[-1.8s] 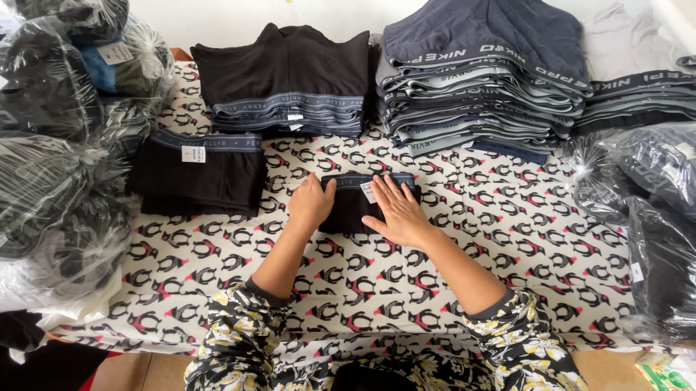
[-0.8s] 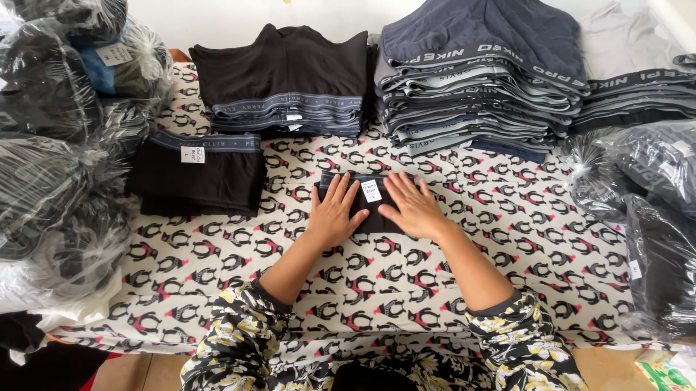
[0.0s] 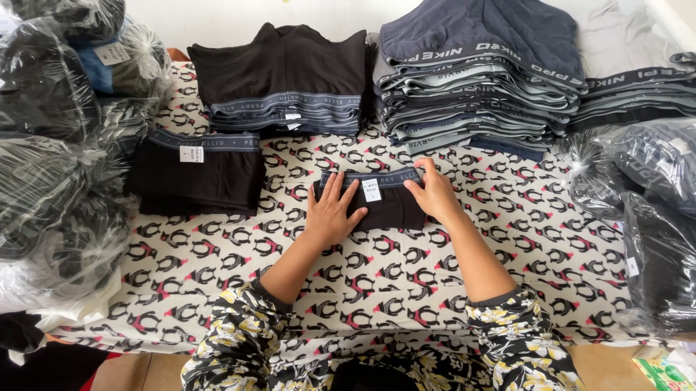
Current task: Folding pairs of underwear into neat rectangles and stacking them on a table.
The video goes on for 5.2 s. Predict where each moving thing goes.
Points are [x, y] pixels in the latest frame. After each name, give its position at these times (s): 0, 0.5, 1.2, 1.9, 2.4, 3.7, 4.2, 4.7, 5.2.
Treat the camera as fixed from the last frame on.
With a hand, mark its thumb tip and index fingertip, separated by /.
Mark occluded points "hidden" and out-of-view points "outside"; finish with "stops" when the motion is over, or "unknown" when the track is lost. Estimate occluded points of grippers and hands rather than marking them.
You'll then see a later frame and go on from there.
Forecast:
left hand: [367, 209]/[356, 182] [366, 208]/[355, 181] [356, 209]/[348, 180] [357, 205]/[349, 181] [358, 205]/[349, 181] [320, 194]/[318, 187] [324, 198]/[312, 193] [317, 197]/[310, 194] [320, 202]/[325, 194]
right hand: [408, 184]/[416, 168] [384, 201]/[395, 181] [378, 202]/[371, 194] [368, 213]/[365, 212] [384, 189]/[386, 172] [395, 192]/[396, 173] [401, 192]/[409, 180] [403, 194]/[418, 199] [413, 199]/[419, 188]

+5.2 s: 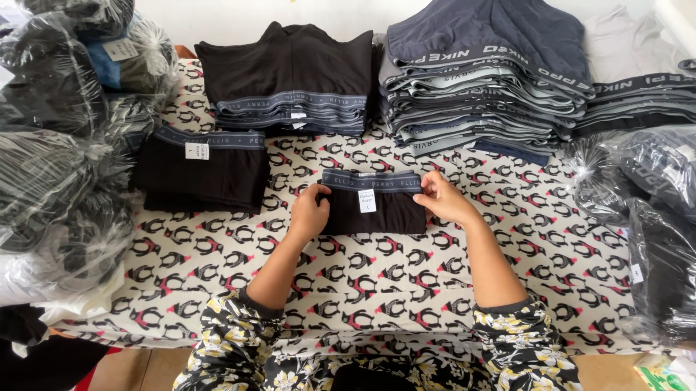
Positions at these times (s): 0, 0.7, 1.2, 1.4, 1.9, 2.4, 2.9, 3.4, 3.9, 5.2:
black boxer briefs with grey-blue waistband: [372, 203] [349, 185] [251, 148] [212, 144] [202, 163] [207, 168] [197, 163] stops
black boxer briefs with grey-blue waistband: [288, 67] [288, 67] [288, 67] [288, 67] [288, 67] [288, 67] [287, 69] [305, 94] [366, 146] [377, 222]
left hand: [325, 202]/[329, 194] [293, 176]/[303, 169] [182, 135]/[195, 133] [148, 134]/[159, 129] [147, 150]/[151, 151] [182, 136]/[167, 142] [295, 143]/[288, 132] [299, 145]/[290, 119] [308, 191]/[319, 182] [303, 177]/[293, 178]
right hand: [417, 201]/[424, 189] [408, 181]/[400, 178] [304, 170]/[302, 145] [266, 171]/[262, 144] [238, 183]/[241, 151] [259, 160]/[255, 145] [364, 110]/[355, 106] [393, 144]/[385, 142] [480, 181]/[470, 177] [449, 179]/[455, 175]

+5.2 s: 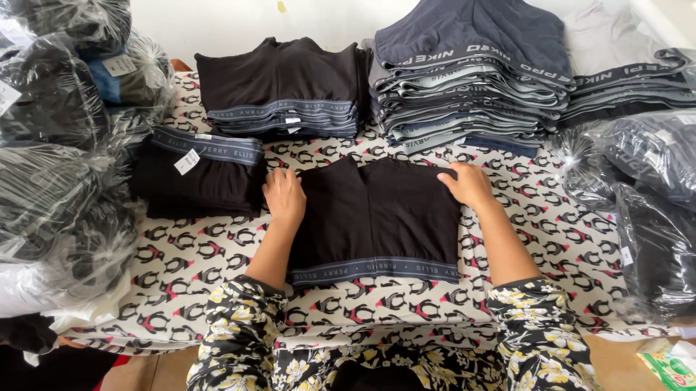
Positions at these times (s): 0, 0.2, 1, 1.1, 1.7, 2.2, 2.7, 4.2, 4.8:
left hand: [300, 180]/[291, 181] [297, 180]/[289, 183] [295, 176]/[291, 179] [293, 179]/[291, 181] [369, 238]/[359, 208] [340, 218]/[320, 194] [361, 265]/[368, 230] [329, 188]/[330, 179] [346, 187]/[345, 177]
right hand: [442, 176]/[448, 172] [446, 176]/[453, 171] [383, 160]/[388, 154] [379, 164]/[384, 156] [377, 188]/[376, 185] [400, 193]/[411, 172] [373, 256]/[369, 209] [368, 263]/[360, 218] [359, 261]/[345, 245]

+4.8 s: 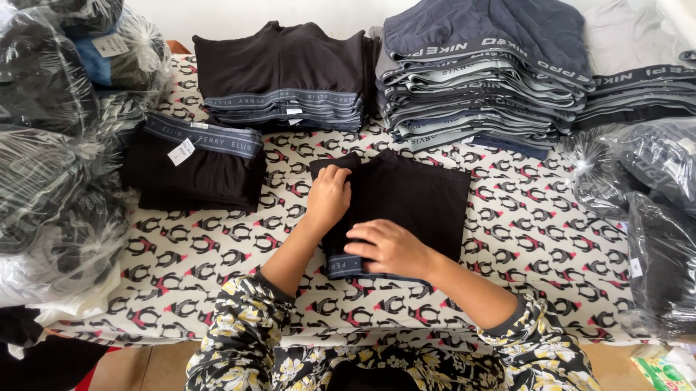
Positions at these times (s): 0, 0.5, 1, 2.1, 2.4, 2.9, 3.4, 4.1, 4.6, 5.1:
black boxer briefs with grey-blue waistband: [388, 217] [391, 216] [393, 216] [393, 218] [391, 218] [391, 218] [391, 218] [391, 217] [379, 215] [370, 215]
left hand: [349, 184]/[348, 173] [358, 171]/[350, 170] [365, 179]/[367, 175] [372, 229]/[368, 195] [371, 241]/[362, 210] [378, 266]/[364, 210] [377, 268]/[408, 240] [403, 279]/[421, 264] [401, 271]/[414, 264] [396, 259]/[388, 247]
right hand: [360, 262]/[346, 245] [357, 271]/[353, 264] [358, 268]/[353, 264] [361, 283]/[355, 268] [380, 225]/[374, 205] [396, 242]/[397, 188] [434, 254]/[430, 195] [440, 180]/[459, 171] [419, 155]/[425, 148] [390, 167]/[396, 156]

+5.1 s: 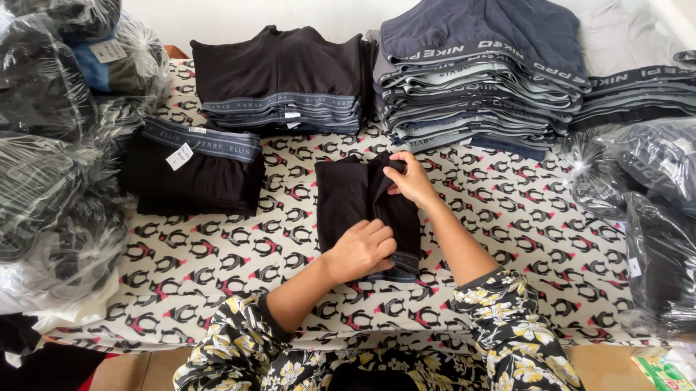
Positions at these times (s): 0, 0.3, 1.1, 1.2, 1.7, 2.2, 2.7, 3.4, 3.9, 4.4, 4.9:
left hand: [396, 262]/[388, 250] [388, 269]/[392, 266] [385, 280]/[389, 270] [390, 289]/[387, 272] [390, 291]/[388, 274] [387, 280]/[389, 269] [355, 288]/[362, 263] [353, 285]/[364, 268] [324, 283]/[352, 274] [338, 280]/[348, 271] [344, 255]/[346, 254]
right hand: [388, 169]/[394, 159] [386, 169]/[388, 154] [369, 167]/[368, 157] [368, 167]/[366, 159] [362, 186]/[364, 167] [358, 188]/[365, 164] [374, 261]/[368, 233] [368, 274]/[372, 255] [380, 286]/[380, 272] [379, 288]/[390, 278] [376, 277]/[386, 272]

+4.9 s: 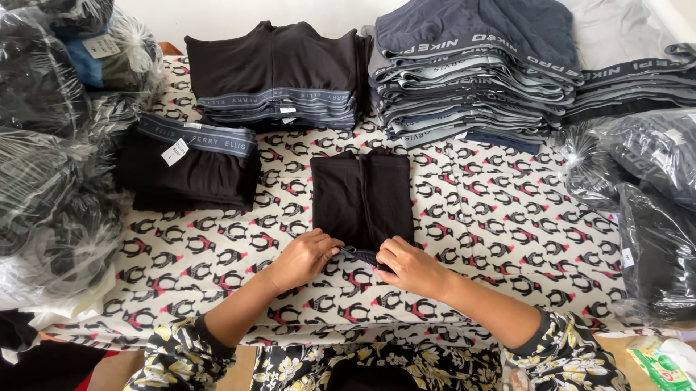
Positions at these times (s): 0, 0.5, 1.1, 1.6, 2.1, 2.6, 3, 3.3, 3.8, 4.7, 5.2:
black boxer briefs with grey-blue waistband: [362, 210] [362, 210] [364, 209] [365, 199] [362, 189] stops
left hand: [341, 248]/[342, 247] [336, 250]/[336, 253] [335, 219]/[337, 220] [329, 182]/[330, 178] [319, 177]/[314, 156] [321, 174]/[317, 153] [321, 172]/[316, 154] [318, 173]/[313, 156] [318, 172]/[311, 155] [313, 179]/[300, 160] [318, 203]/[309, 181]
right hand: [373, 270]/[382, 264] [400, 259]/[396, 264] [400, 227]/[383, 217] [391, 194]/[385, 172] [393, 173]/[401, 145] [394, 173]/[395, 152] [395, 168]/[400, 159] [400, 161]/[399, 149] [394, 164]/[395, 150] [394, 167]/[406, 149] [405, 190]/[411, 195]

